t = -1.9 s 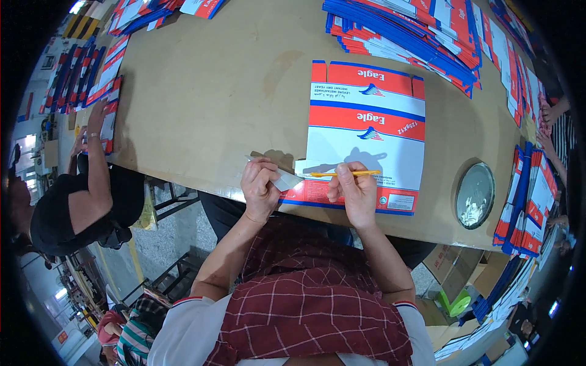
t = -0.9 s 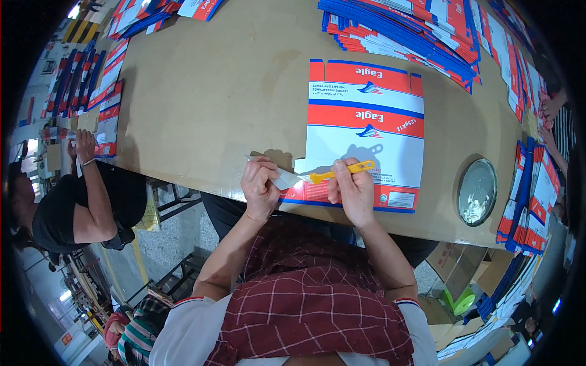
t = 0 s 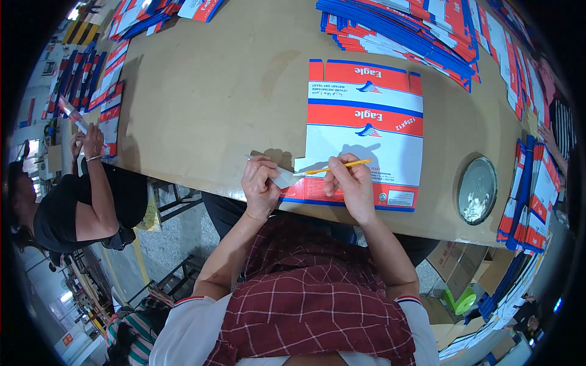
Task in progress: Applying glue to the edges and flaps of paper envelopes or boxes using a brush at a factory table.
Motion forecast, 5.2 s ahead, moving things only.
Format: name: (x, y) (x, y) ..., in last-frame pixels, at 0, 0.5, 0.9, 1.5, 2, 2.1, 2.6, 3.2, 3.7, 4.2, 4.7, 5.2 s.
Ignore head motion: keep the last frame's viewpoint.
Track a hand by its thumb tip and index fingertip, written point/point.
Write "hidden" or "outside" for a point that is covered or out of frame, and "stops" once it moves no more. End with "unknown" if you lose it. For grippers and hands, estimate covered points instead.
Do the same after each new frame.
yellow-handled glue brush: (334, 167) (336, 170) (334, 173) (378, 164) (397, 164) (398, 172) (431, 202) (394, 184) (402, 171) (424, 160) (423, 164) (421, 169)
flat red, white and blue Eagle carton: (363, 138) (362, 138) (362, 137) (421, 106) stops
flat red, white and blue Eagle carton: (421, 9) (421, 9) (421, 9) (421, 9) outside outside outside (362, 139) (367, 146) (358, 132) stops
left hand: (269, 178)/(273, 174) (269, 176)/(272, 173) (268, 176)/(271, 172) (414, 21)/outside (383, 22)/(384, 16) outside (295, 12)/(294, 19) (381, 220)/(386, 210) (260, 137)/(257, 123) (259, 166)/(253, 152) (284, 171)/(286, 148) (281, 174)/(287, 157)
right hand: (334, 160)/(332, 169) (335, 162)/(334, 173) (332, 166)/(333, 174) (391, 154)/(384, 158) (410, 154)/(405, 160) (418, 160)/(412, 168) (448, 194)/(440, 199) (408, 177)/(401, 181) (419, 163)/(413, 167) (435, 159)/(429, 158) (437, 163)/(430, 162) (437, 165)/(431, 167)

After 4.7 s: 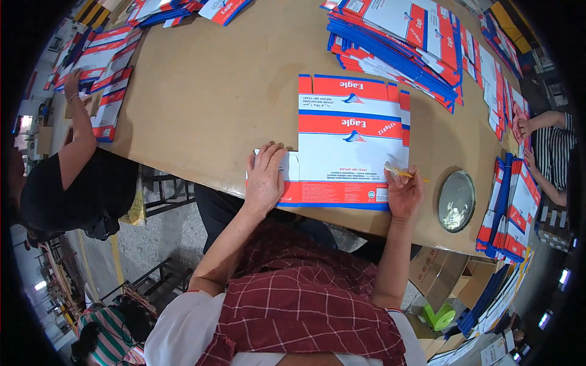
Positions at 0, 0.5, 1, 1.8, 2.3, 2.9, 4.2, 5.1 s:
yellow-handled glue brush: (406, 174) (404, 178) (343, 189) (353, 183) (467, 246) (456, 225) (311, 210) (301, 220)
left hand: (278, 172)/(282, 150) (275, 175)/(283, 159) (277, 181)/(271, 183) (274, 178)/(266, 184) (268, 176)/(260, 181) (266, 175)/(261, 179) (276, 181)/(266, 189) (278, 180)/(266, 188)
right hand: (419, 173)/(412, 172) (419, 175)/(413, 177) (344, 184)/(344, 186) (373, 172)/(363, 174) (473, 244)/(467, 241) (456, 219)/(456, 228) (298, 204)/(305, 207) (290, 215)/(297, 217)

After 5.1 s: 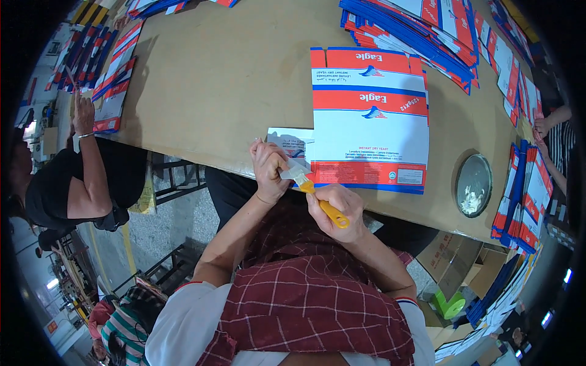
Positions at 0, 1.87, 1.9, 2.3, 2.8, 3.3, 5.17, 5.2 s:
yellow-handled glue brush: (320, 201) (344, 169) (344, 169) (360, 167) (347, 168) (346, 167) (332, 177) (334, 177)
right hand: (308, 196)/(317, 198) (338, 163)/(338, 174) (337, 163)/(337, 174) (358, 159)/(355, 169) (340, 161)/(340, 169) (337, 161)/(335, 169) (323, 173)/(327, 175) (321, 175)/(326, 177)

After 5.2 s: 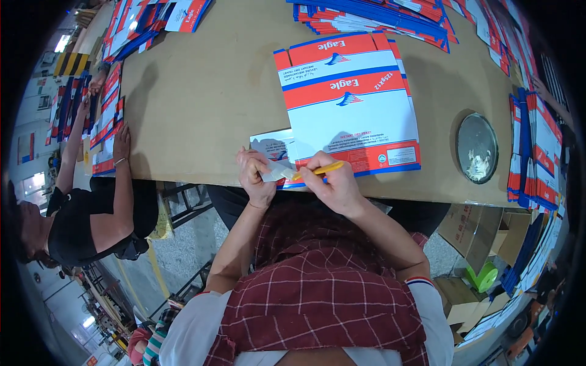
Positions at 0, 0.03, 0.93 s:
yellow-handled glue brush: (317, 171) (319, 171) (334, 163)
right hand: (306, 170)/(312, 171) (306, 172)/(311, 172) (323, 166)/(326, 165)

